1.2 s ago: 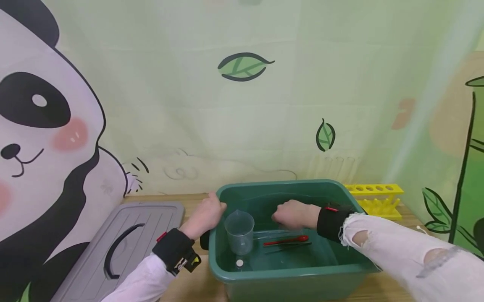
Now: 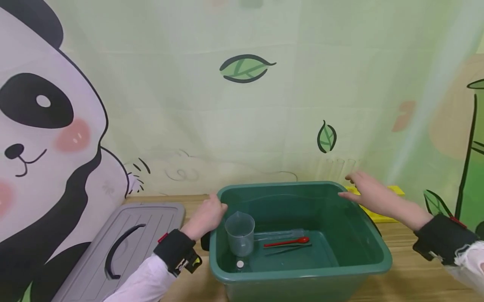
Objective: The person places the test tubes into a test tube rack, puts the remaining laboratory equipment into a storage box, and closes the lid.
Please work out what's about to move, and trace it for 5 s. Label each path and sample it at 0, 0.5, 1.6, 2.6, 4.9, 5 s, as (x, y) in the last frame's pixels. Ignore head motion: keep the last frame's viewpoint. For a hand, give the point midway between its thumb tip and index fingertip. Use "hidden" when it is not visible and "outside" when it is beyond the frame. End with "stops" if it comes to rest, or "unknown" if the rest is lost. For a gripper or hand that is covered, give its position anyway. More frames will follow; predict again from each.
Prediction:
left hand: (220, 201) (220, 200) (152, 204) (126, 235) (128, 222) (130, 218)
right hand: (332, 185) (334, 202) stops

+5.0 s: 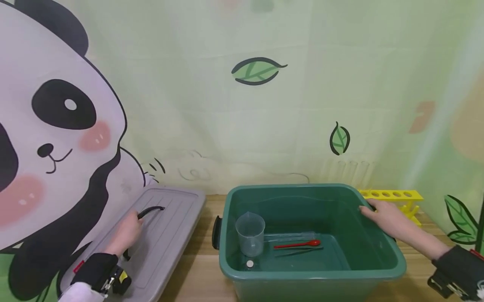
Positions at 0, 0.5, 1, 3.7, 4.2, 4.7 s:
grey box lid with black handle: (142, 240) (138, 222) (164, 204) (307, 227) (305, 229) (308, 231)
left hand: (146, 215) (145, 191) (169, 169) (296, 197) (296, 200) (299, 202)

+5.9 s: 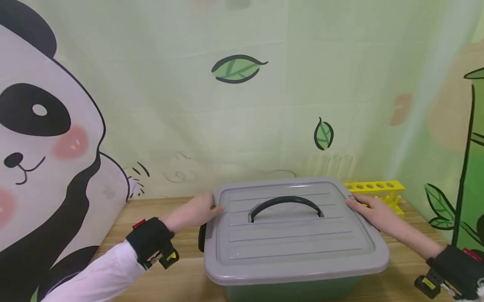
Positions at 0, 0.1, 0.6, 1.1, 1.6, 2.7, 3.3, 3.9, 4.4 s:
grey box lid with black handle: (293, 228) (293, 228) (292, 228) (293, 228) (292, 229) (292, 228) (293, 228) (293, 228) (271, 221)
green plastic storage box: (294, 288) (294, 288) (294, 288) (294, 288) (294, 288) (294, 288) (294, 288) (295, 288) (273, 280)
left hand: (220, 200) (221, 200) (239, 196) (259, 201) (253, 204) (212, 214) (212, 215) (212, 212) (199, 208)
right hand: (337, 193) (338, 193) (338, 193) (337, 193) (338, 193) (347, 201) (342, 201) (339, 199) (323, 195)

